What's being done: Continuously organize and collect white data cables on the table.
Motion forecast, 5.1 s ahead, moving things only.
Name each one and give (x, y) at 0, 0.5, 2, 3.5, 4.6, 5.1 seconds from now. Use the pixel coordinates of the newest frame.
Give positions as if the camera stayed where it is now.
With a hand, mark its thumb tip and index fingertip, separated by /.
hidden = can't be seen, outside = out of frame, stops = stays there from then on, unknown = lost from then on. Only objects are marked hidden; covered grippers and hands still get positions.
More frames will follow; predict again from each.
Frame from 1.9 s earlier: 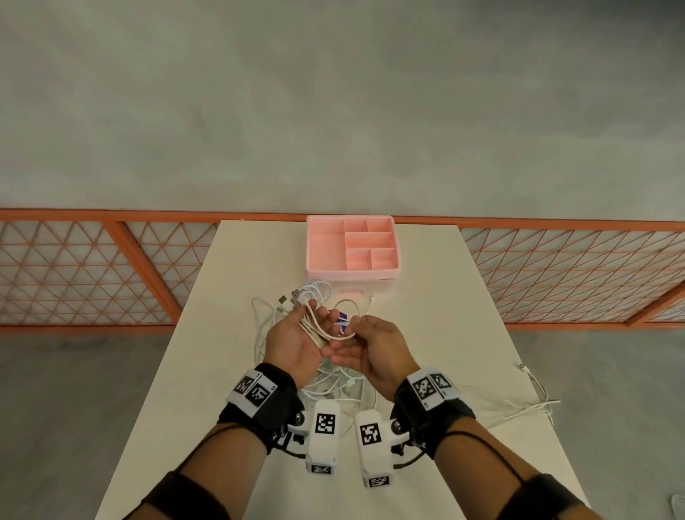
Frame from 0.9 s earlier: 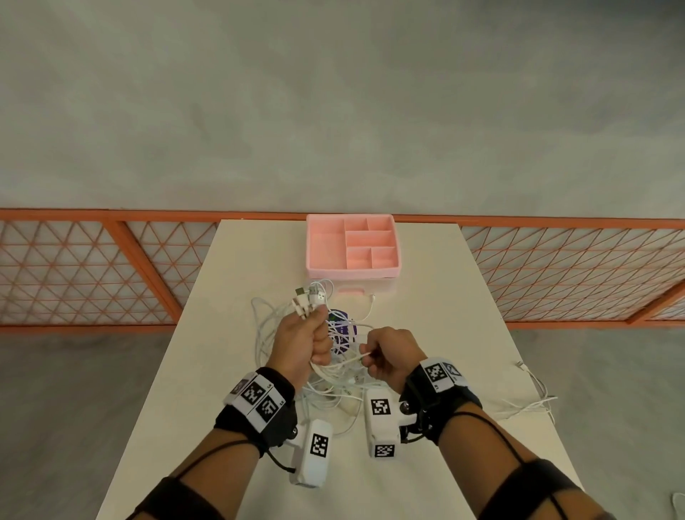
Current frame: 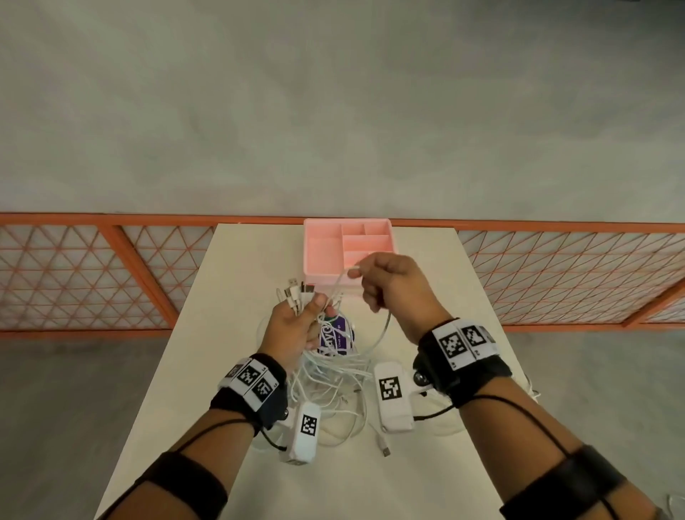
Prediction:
bunch of white data cables: (326, 367) (324, 380) (336, 368) (327, 397) (330, 399) (323, 353)
left hand: (322, 295)/(330, 306) (313, 303)/(315, 311) (295, 279)/(303, 297) (303, 319)/(303, 338) (338, 349)/(346, 358) (327, 321)/(330, 340)
right hand: (364, 270)/(355, 277) (400, 299)/(408, 259) (491, 348)/(502, 362) (534, 428)/(543, 423) (315, 325)/(307, 313) (320, 367)/(340, 393)

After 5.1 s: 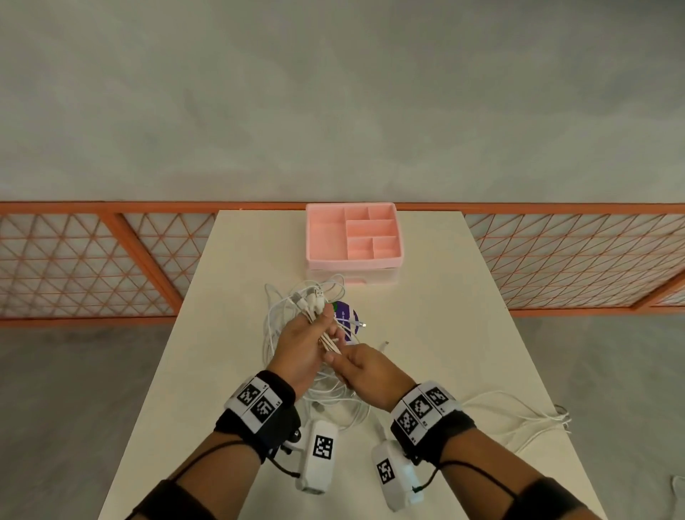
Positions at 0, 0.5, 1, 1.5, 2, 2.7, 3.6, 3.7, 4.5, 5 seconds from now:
bunch of white data cables: (326, 341) (323, 393) (323, 405) (319, 403) (333, 375) (337, 364) (331, 382) (333, 381) (331, 366) (334, 393)
single white data cable: hidden hidden hidden hidden (342, 294) (359, 270) (463, 161) (449, 176) (341, 295) (379, 232)
left hand: (330, 308)/(333, 327) (282, 338)/(288, 343) (295, 362)/(301, 372) (300, 351)/(307, 362) (322, 318)/(335, 324) (330, 296)/(340, 299) (312, 326)/(318, 333) (310, 319)/(317, 325) (326, 308)/(334, 312) (316, 335)/(322, 336)
right hand: (324, 355)/(344, 381) (370, 421)/(379, 433) (350, 372)/(346, 376) (364, 380)/(362, 379) (348, 287)/(353, 283) (345, 288)/(345, 291) (500, 124)/(506, 133) (481, 156)/(482, 160) (337, 298)/(336, 304) (402, 198)/(400, 203)

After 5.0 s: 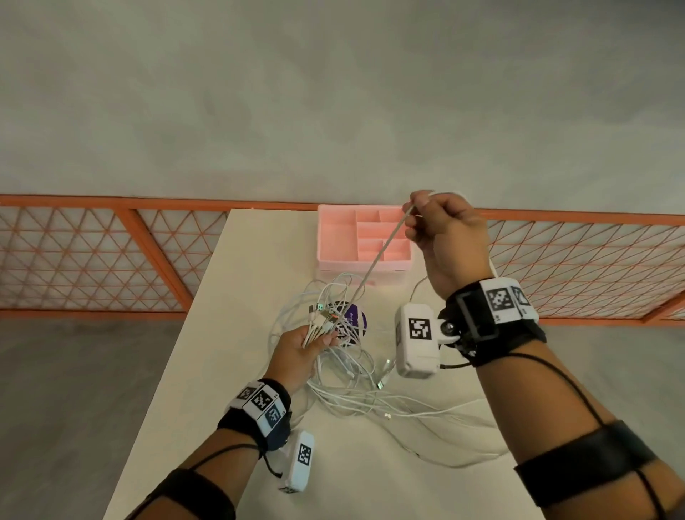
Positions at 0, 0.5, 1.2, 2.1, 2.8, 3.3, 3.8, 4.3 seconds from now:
bunch of white data cables: (342, 391) (344, 383) (340, 396) (341, 390) (346, 351) (345, 357) (351, 344) (365, 361)
single white data cable: (394, 234) (428, 177) (375, 232) (371, 249) (415, 305) (425, 310) hidden hidden
left hand: (326, 334)/(332, 335) (328, 316)/(333, 318) (320, 339)/(327, 342) (307, 328)/(315, 343) (322, 306)/(334, 304) (306, 319)/(312, 310) (287, 284)/(299, 281) (328, 293)/(340, 291)
right hand: (418, 200)/(416, 206) (497, 168)/(492, 169) (416, 230)/(414, 232) (377, 270)/(369, 268) (380, 337)/(378, 345) (400, 400)/(399, 408) (496, 410)/(509, 428) (469, 351)/(458, 345)

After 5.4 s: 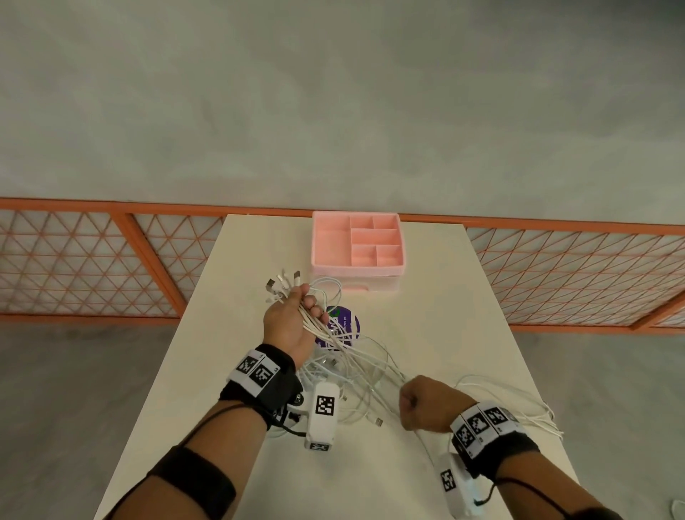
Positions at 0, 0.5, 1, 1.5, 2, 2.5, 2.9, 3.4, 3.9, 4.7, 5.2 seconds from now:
bunch of white data cables: (345, 354) (355, 363) (353, 374) (354, 371) (355, 374) (346, 352) (355, 356) (342, 396) (336, 410) (340, 375) (347, 397)
single white data cable: hidden hidden hidden hidden hidden hidden hidden hidden hidden (358, 304) (428, 239)
left hand: (295, 290)/(308, 290) (322, 292)/(334, 299) (368, 314)/(366, 330) (370, 327)/(374, 339) (360, 302)/(360, 318) (296, 272)/(287, 298) (288, 286)/(281, 310) (297, 301)/(277, 327) (319, 324)/(299, 346) (336, 298)/(347, 310) (334, 319)/(335, 338)
right hand: (408, 424)/(407, 421) (444, 389)/(439, 389) (346, 287)/(337, 266) (347, 300)/(344, 307) (341, 301)/(355, 270) (398, 369)/(414, 385) (535, 356)/(545, 371) (491, 438)/(506, 439) (390, 382)/(395, 387) (357, 296)/(364, 292) (460, 173)/(451, 180)

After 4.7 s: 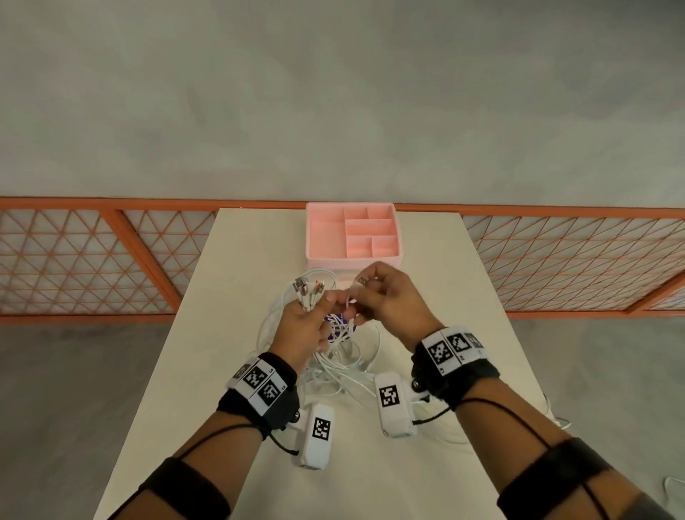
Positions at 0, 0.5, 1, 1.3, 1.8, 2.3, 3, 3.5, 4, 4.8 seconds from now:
bunch of white data cables: (337, 370) (344, 391) (338, 370) (339, 380) (344, 378) (333, 371) (339, 384) (341, 384) (342, 380) (339, 368)
single white data cable: (353, 298) (423, 229) (342, 311) (393, 237) (399, 242) (387, 243) (443, 266) (477, 324) (468, 318) hidden
left hand: (331, 292)/(342, 304) (329, 313)/(331, 333) (330, 295)/(336, 303) (321, 301)/(331, 311) (332, 297)/(340, 307) (340, 292)/(348, 306) (308, 310)/(318, 318) (311, 308)/(323, 318) (337, 305)/(337, 323) (353, 311)/(348, 333)
right hand: (352, 290)/(359, 286) (455, 160)/(446, 167) (323, 323)/(335, 342) (409, 223)/(403, 239) (404, 248)/(399, 259) (360, 264)/(352, 267) (428, 267)/(420, 275) (475, 311)/(483, 314) (386, 285)/(374, 266) (347, 279)/(331, 275)

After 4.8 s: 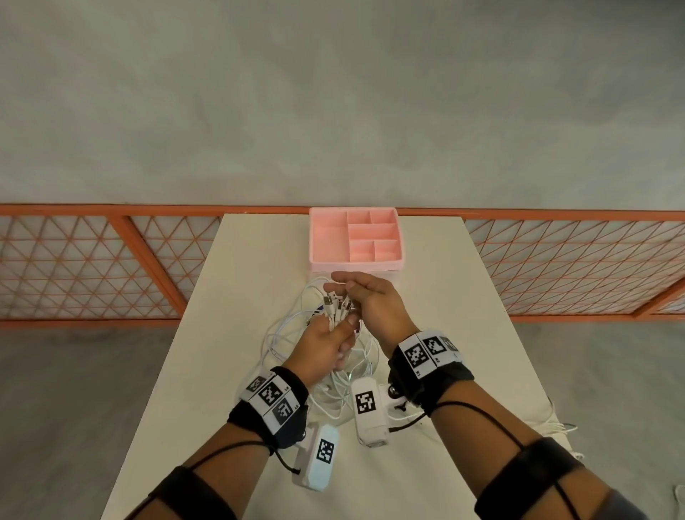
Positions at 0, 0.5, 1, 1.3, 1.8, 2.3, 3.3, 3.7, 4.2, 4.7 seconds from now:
bunch of white data cables: (342, 370) (349, 379) (354, 374) (329, 342) (352, 336) (359, 373) (340, 378) (333, 373) (332, 374) (326, 371)
left hand: (356, 314)/(351, 335) (351, 338)/(360, 336) (357, 334)/(356, 345) (311, 269)/(310, 284) (255, 261)/(252, 280) (319, 296)/(306, 318) (317, 296)/(304, 315) (322, 320)/(330, 323) (326, 322)/(338, 327) (319, 286)/(318, 303)
right hand: (350, 282)/(334, 278) (331, 306)/(322, 287) (340, 290)/(332, 292) (326, 356)/(339, 367) (503, 357)/(517, 371) (567, 408)/(563, 417) (477, 358)/(476, 350) (309, 295)/(301, 270) (314, 295)/(307, 269) (301, 336)/(305, 315)

